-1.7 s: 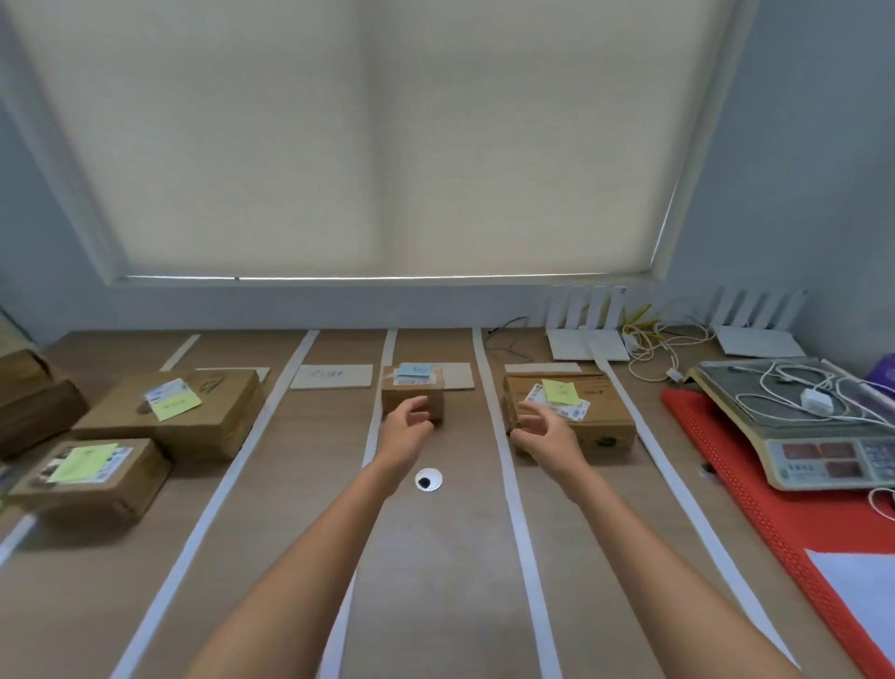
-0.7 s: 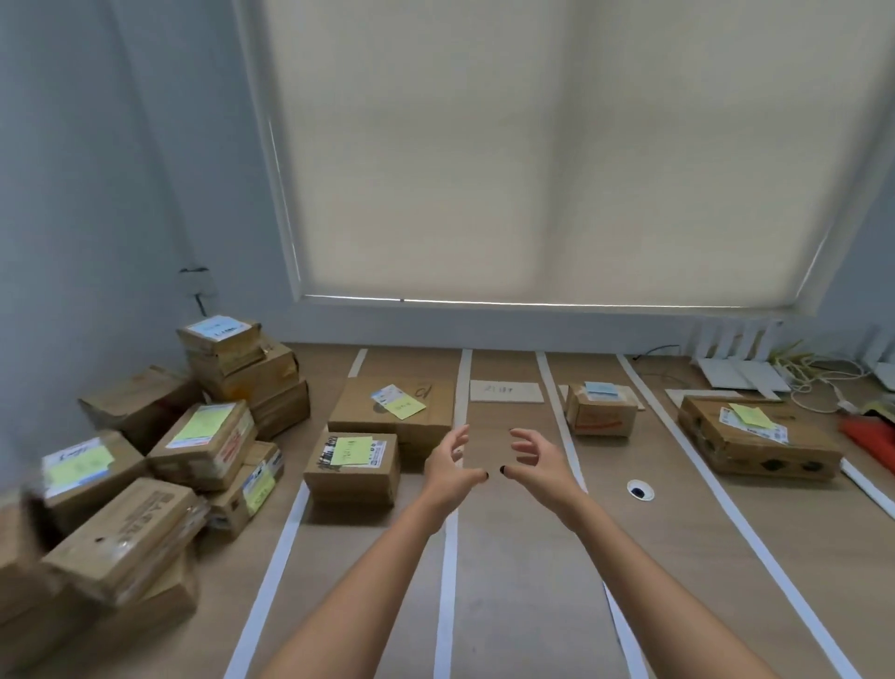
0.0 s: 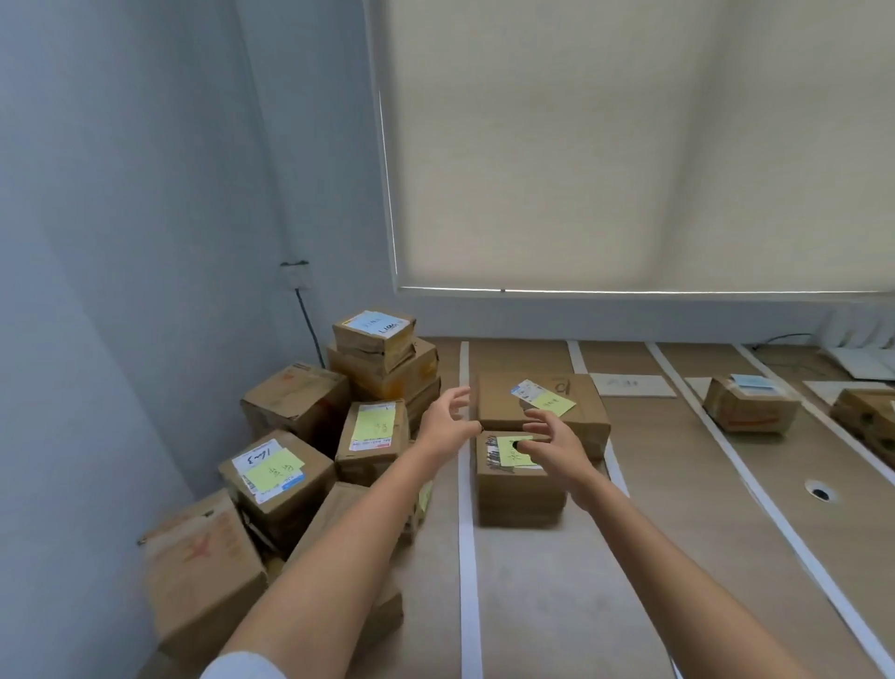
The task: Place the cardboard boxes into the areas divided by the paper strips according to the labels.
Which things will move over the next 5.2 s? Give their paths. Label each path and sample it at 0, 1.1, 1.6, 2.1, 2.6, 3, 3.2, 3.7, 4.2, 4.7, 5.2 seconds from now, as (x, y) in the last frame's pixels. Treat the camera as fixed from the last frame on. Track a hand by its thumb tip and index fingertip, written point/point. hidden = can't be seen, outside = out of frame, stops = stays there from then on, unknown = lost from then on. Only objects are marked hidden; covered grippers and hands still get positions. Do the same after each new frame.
tape-wrapped cardboard box with blue note: (333, 518) (358, 541) (476, 492) (499, 489) (485, 473) (471, 463) (474, 461) (543, 460) (751, 476) (806, 470) (763, 443)
left hand: (480, 423)/(468, 386) (323, 518)/(322, 526) (437, 465)/(436, 474) (431, 448)/(440, 452) (422, 447)/(430, 456) (408, 433)/(418, 447) (421, 444)/(419, 435) (519, 455)/(505, 427) (752, 479)/(721, 462) (808, 461)/(783, 452) (768, 435)/(746, 427)
right hand: (516, 445)/(522, 412) (359, 529)/(389, 507) (492, 483)/(516, 471) (516, 473)/(522, 465) (536, 454)/(515, 466) (514, 447)/(496, 467) (521, 452)/(503, 473) (585, 473)/(577, 490) (833, 481)/(827, 500) (886, 473)/(870, 482) (822, 447)/(810, 454)

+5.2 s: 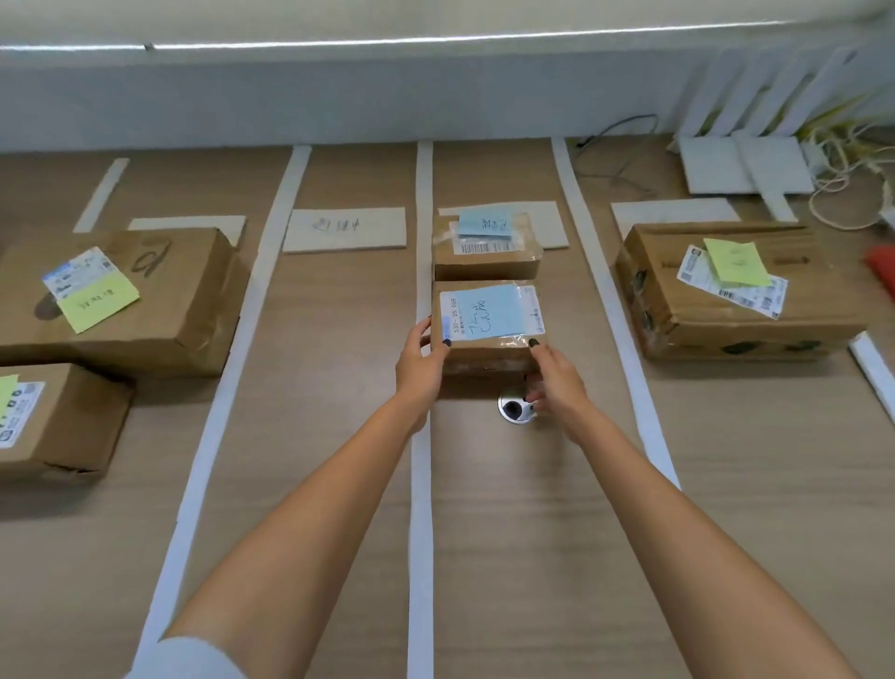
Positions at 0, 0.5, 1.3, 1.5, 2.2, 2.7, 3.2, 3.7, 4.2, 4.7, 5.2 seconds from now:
oblong cardboard box with yellow-green note on white label: outside outside outside outside outside outside outside outside (17, 551) (325, 573) (732, 484)
left hand: (448, 336)/(433, 317) (421, 345)/(407, 316) outside outside outside outside outside outside outside (283, 609)/(250, 503) (730, 525)/(665, 434)
right hand: (532, 346)/(528, 349) (545, 375)/(565, 351) (60, 549)/(85, 430) outside outside outside outside outside outside (356, 636)/(352, 567) (775, 515)/(786, 491)

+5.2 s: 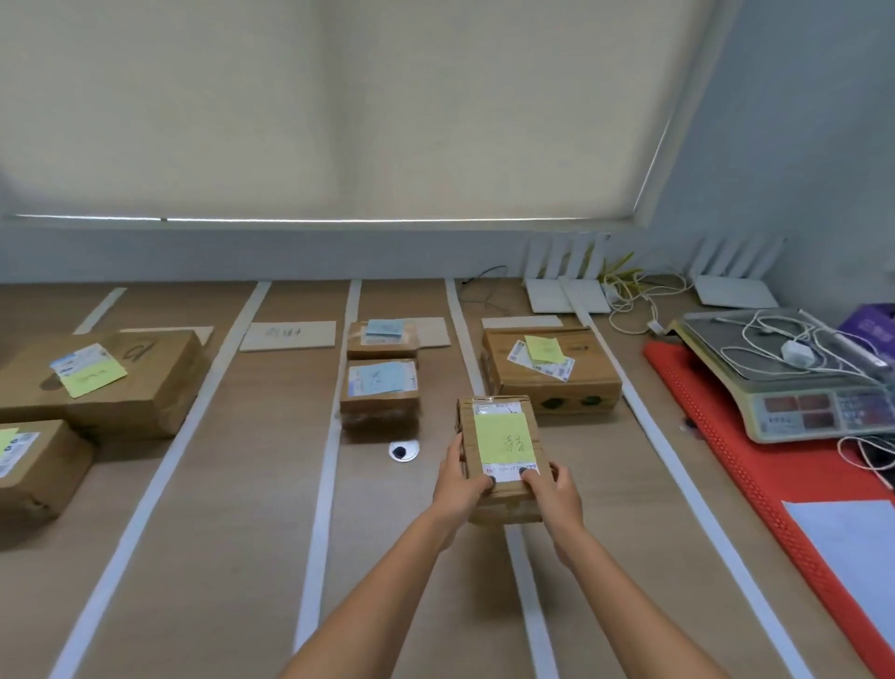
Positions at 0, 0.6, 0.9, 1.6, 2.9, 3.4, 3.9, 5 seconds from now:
oblong cardboard box with yellow-green note on white label: (502, 455) (540, 436) stops
left hand: (493, 472)/(463, 428) (544, 437)/(518, 409) (522, 435)/(496, 410) (302, 459)/(304, 422) outside outside outside outside
right hand: (524, 470)/(535, 459) (571, 442)/(574, 430) (572, 441)/(583, 426) (396, 476)/(416, 431) outside outside outside outside

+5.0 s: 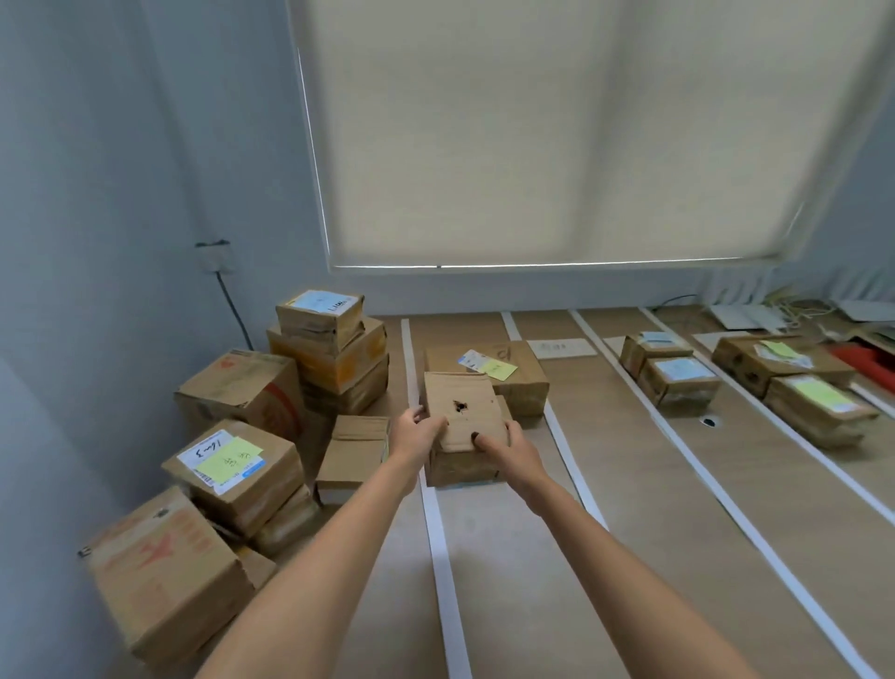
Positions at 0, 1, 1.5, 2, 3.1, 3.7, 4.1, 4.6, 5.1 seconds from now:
small cardboard box with a hole and blue note: (463, 426) (434, 407) (446, 415) (506, 430) (744, 405) (750, 372) (720, 371) (731, 365) (727, 371)
left hand: (442, 420)/(424, 406) (426, 398)/(431, 412) (408, 414)/(410, 401) (491, 426)/(483, 415) (754, 415)/(720, 398) (766, 384)/(740, 369) (745, 383)/(716, 368) (759, 376)/(735, 360) (792, 357)/(766, 337)
right hand: (475, 435)/(487, 421) (466, 401)/(455, 393) (474, 428)/(482, 418) (531, 443)/(540, 417) (778, 418)/(777, 407) (783, 382)/(781, 374) (756, 378)/(749, 369) (772, 375)/(766, 363) (812, 364)/(802, 343)

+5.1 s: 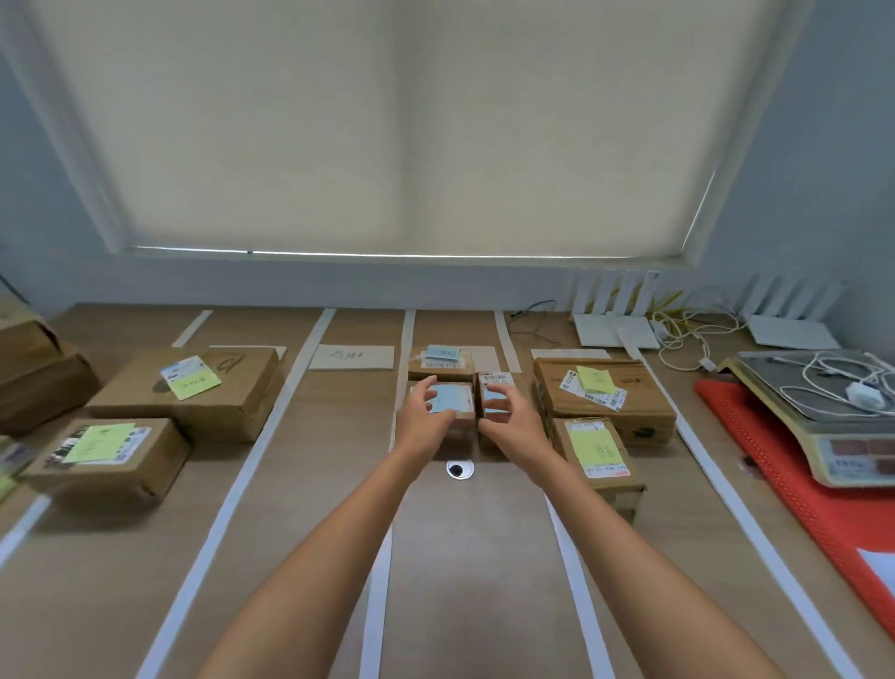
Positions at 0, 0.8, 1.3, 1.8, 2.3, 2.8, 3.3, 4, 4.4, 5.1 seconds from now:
narrow cardboard box with yellow note and blue-white label: (11, 465) (11, 465) (11, 465) (11, 465) outside (23, 487) outside outside outside (249, 438)
left hand: (451, 409)/(436, 376) (110, 449)/(125, 413) outside outside outside outside outside outside outside (192, 442)/(203, 426)
right hand: (475, 421)/(485, 388) (151, 470)/(202, 419) outside/(43, 444) outside outside outside outside outside outside (208, 452)/(237, 438)

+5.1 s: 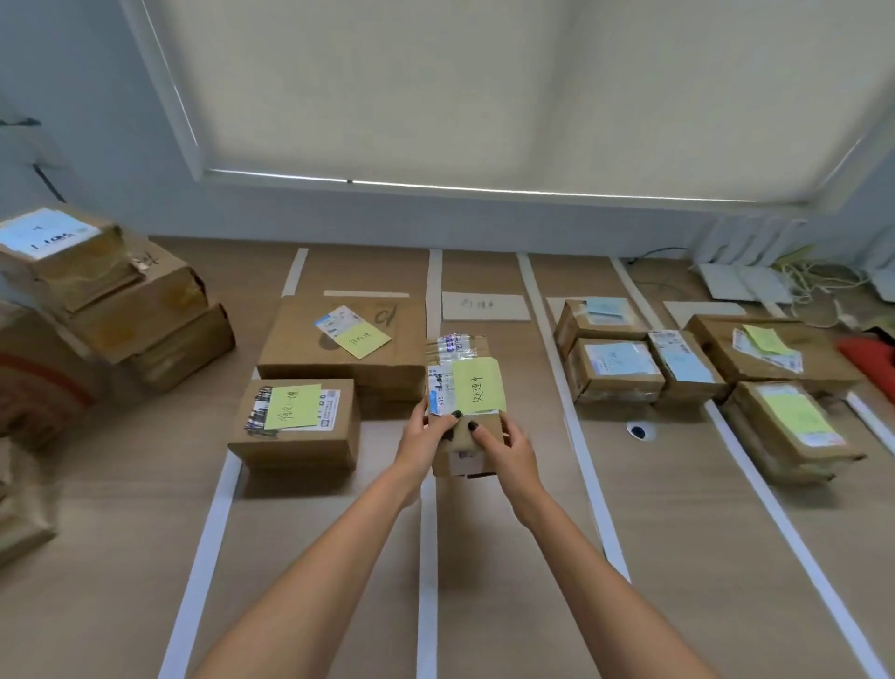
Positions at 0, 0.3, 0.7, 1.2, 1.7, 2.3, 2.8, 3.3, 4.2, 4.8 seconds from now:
narrow cardboard box with yellow note and blue-white label: (463, 403) (480, 407) (473, 351) (473, 328) (465, 334) stops
square cardboard box marked 16-3 with yellow note: outside outside outside outside outside outside outside outside (5, 462) (222, 522)
left hand: (453, 415)/(444, 395) (459, 416)/(458, 398) (451, 355)/(450, 345) (452, 326)/(456, 319) (452, 364)/(436, 332) (297, 423)/(290, 376) outside outside outside (85, 463)/(124, 505)
right hand: (474, 426)/(483, 408) (499, 427)/(497, 412) (489, 364)/(492, 356) (489, 333)/(493, 335) (485, 368)/(504, 340) (337, 417)/(366, 373) outside/(23, 383) outside outside/(18, 444) (215, 474)/(275, 460)

